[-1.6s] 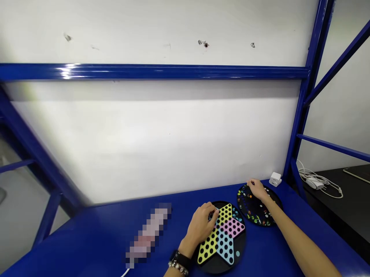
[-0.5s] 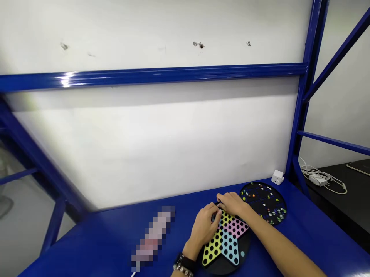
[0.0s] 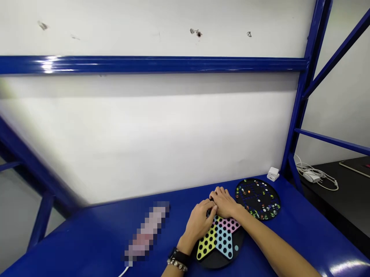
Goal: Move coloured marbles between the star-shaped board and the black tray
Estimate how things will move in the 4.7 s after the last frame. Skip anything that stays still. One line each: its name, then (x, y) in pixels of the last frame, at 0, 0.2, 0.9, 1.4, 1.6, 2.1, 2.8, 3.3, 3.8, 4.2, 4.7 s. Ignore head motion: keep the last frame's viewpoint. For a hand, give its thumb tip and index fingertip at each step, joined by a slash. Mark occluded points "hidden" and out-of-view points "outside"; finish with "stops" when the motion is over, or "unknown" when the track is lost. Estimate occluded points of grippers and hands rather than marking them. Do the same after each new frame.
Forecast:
right hand: (213, 205)/(212, 200) (215, 200)/(213, 194) (237, 189)/(236, 190) (229, 204)/(234, 209) (240, 187)/(239, 191) (265, 198)/(264, 193) (251, 179)/(251, 183) (241, 190)/(241, 188) (240, 182)/(240, 184) (252, 180)/(256, 188) (257, 209)/(257, 210)

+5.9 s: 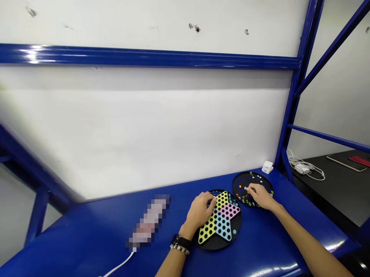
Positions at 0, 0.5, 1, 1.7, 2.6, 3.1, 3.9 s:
right hand: (246, 188)/(250, 195) (244, 201)/(244, 201) (236, 202)/(238, 206) (221, 224)/(229, 225) (221, 234)/(216, 217) (264, 191)/(261, 189) unknown

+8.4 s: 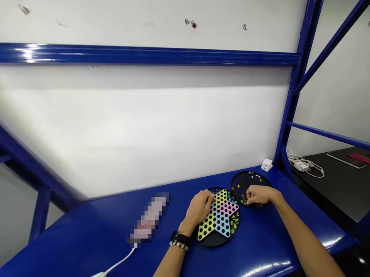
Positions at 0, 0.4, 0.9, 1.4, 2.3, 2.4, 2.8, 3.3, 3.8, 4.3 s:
bunch of orange marbles: hidden hidden hidden hidden hidden hidden (254, 191) (249, 190) (246, 190) (242, 189)
right hand: (249, 202)/(251, 203) (212, 233)/(214, 226) (210, 240)/(214, 236) (201, 239)/(203, 235) (251, 203)/(246, 199) (254, 203)/(249, 200) (253, 188)/(252, 191) (245, 201)/(244, 198) (242, 200)/(238, 193) (239, 190)/(241, 194)

